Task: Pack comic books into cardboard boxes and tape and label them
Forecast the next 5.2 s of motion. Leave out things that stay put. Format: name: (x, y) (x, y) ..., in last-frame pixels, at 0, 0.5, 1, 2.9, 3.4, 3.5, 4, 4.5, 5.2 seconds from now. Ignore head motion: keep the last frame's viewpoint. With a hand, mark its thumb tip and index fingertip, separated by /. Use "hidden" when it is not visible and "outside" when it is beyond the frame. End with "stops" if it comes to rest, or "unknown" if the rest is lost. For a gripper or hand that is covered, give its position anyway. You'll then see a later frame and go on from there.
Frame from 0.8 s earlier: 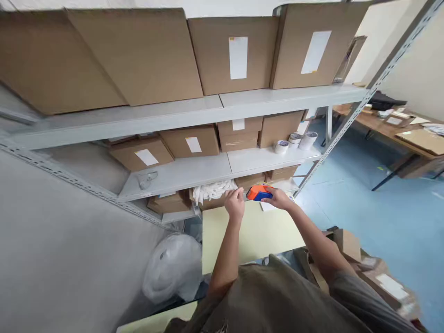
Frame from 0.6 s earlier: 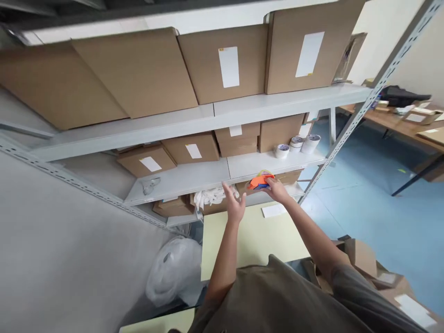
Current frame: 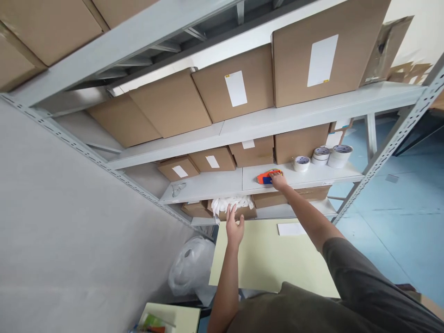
comic book with dark purple cover: (153, 330) (153, 330) (153, 330) outside outside outside outside (203, 262) (254, 235)
left hand: (241, 215)/(236, 204) (258, 213)/(257, 203) (242, 254)/(240, 242) outside outside outside outside (213, 271)/(212, 246) (245, 241)/(247, 218)
right hand: (270, 179)/(268, 175) (279, 201)/(276, 190) (267, 242)/(263, 233) outside unknown

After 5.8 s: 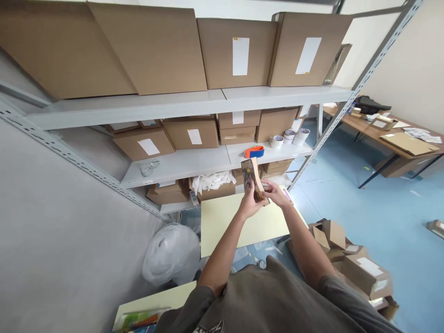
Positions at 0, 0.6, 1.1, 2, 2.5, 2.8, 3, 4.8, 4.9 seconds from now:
comic book with dark purple cover: (253, 179) (250, 181) (255, 175) (260, 167) (255, 173) (251, 176) (247, 179) hidden (214, 211)
left hand: (264, 200)/(253, 179) (241, 196)/(239, 178) (242, 187)/(237, 176) unknown
right hand: (260, 194)/(257, 182) (264, 186)/(262, 183) (272, 186)/(271, 174) (269, 181)/(263, 171) (275, 179)/(268, 174) (270, 184)/(265, 172) (266, 186)/(260, 174) (219, 210)/(221, 209) (228, 203)/(230, 200)

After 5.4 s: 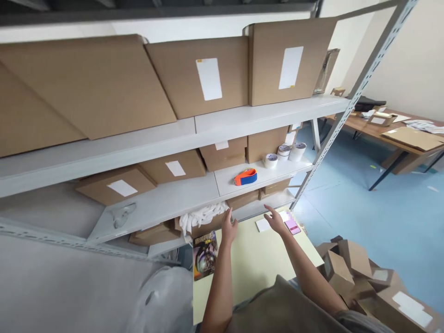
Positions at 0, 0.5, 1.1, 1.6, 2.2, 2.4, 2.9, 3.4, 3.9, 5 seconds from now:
orange and blue tape dispenser: (246, 177) (245, 177) (256, 198) (276, 243) (287, 245) (290, 247) (290, 247) (290, 247) (290, 247) hidden
large roll of white foam wrap: (163, 301) (163, 301) (163, 301) (163, 301) (163, 301) (163, 301) (163, 301) (163, 301) (163, 301) (171, 296)
left hand: (235, 218)/(232, 207) (242, 215)/(238, 204) (226, 242)/(223, 229) (218, 269)/(214, 256) (239, 279)/(235, 265) (235, 284)/(231, 270) (180, 331)/(172, 317) outside (154, 330)/(151, 321) (137, 327)/(130, 318)
right hand: (263, 214)/(262, 205) (251, 182)/(246, 174) (259, 205)/(256, 202) (282, 250)/(278, 246) (287, 252)/(284, 243) (275, 259)/(270, 247) (220, 281)/(211, 270) (168, 313)/(161, 302) (168, 304)/(163, 297) (158, 318)/(158, 315)

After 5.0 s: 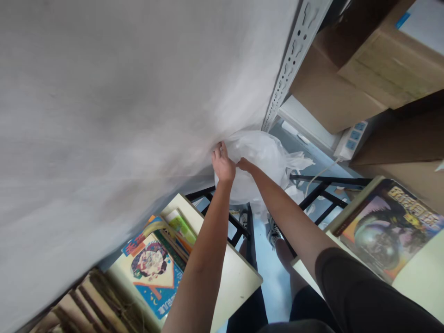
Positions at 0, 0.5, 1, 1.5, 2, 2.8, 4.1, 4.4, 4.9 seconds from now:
large roll of white foam wrap: (255, 166) (251, 174) (250, 180) (251, 188) (240, 193) (228, 204) (236, 202) (224, 219) (241, 220)
left hand: (225, 159)/(224, 142) (214, 170)/(215, 150) (210, 178)/(208, 158) (202, 195)/(201, 173) (190, 219)/(196, 200) (155, 229)/(159, 206) unknown
right hand: (233, 164)/(232, 161) (233, 186)/(235, 168) (247, 178)/(244, 177) (257, 185)/(253, 185) (264, 196)/(255, 191) (227, 222)/(213, 200) (208, 239)/(203, 207) (192, 252)/(198, 216) unknown

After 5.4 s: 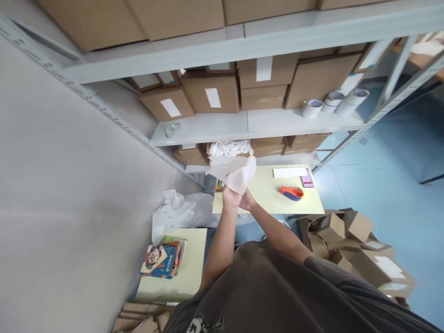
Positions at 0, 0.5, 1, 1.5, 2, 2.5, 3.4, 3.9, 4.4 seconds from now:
comic book with dark purple cover: (219, 185) (219, 185) (219, 185) (219, 185) (219, 185) (219, 185) (219, 185) (226, 177) (211, 179)
white foam wrap sheet: (234, 172) (232, 171) (237, 182) (250, 196) (248, 203) (250, 203) (265, 202) stops
left hand: (230, 176)/(236, 173) (206, 176)/(211, 172) (208, 187)/(209, 187) (221, 208)/(224, 209) (218, 206)/(221, 199) (241, 210)/(237, 199) (236, 197)/(234, 189) (221, 187)/(219, 187) (207, 186)/(207, 187)
right hand: (238, 183)/(229, 190) (249, 175)/(245, 174) (251, 186)/(255, 180) (258, 197)/(258, 191) (256, 204)/(257, 195) (288, 195)/(292, 190) (250, 202)/(249, 192) (237, 202)/(240, 190) (233, 197)/(233, 188)

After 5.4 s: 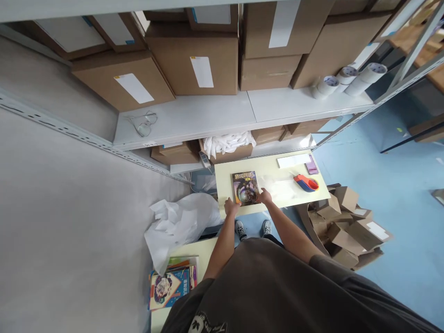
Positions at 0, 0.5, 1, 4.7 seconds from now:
comic book with dark purple cover: (245, 188) (245, 187) (239, 187) (225, 177)
white foam wrap sheet: (272, 190) (270, 190) (264, 191) (227, 180)
left hand: (239, 203)/(232, 199) (239, 196)/(236, 195) (234, 196)/(233, 193) (220, 191)/(218, 183)
right hand: (255, 193)/(258, 189) (254, 205)/(253, 193) (244, 196)/(244, 191) unknown

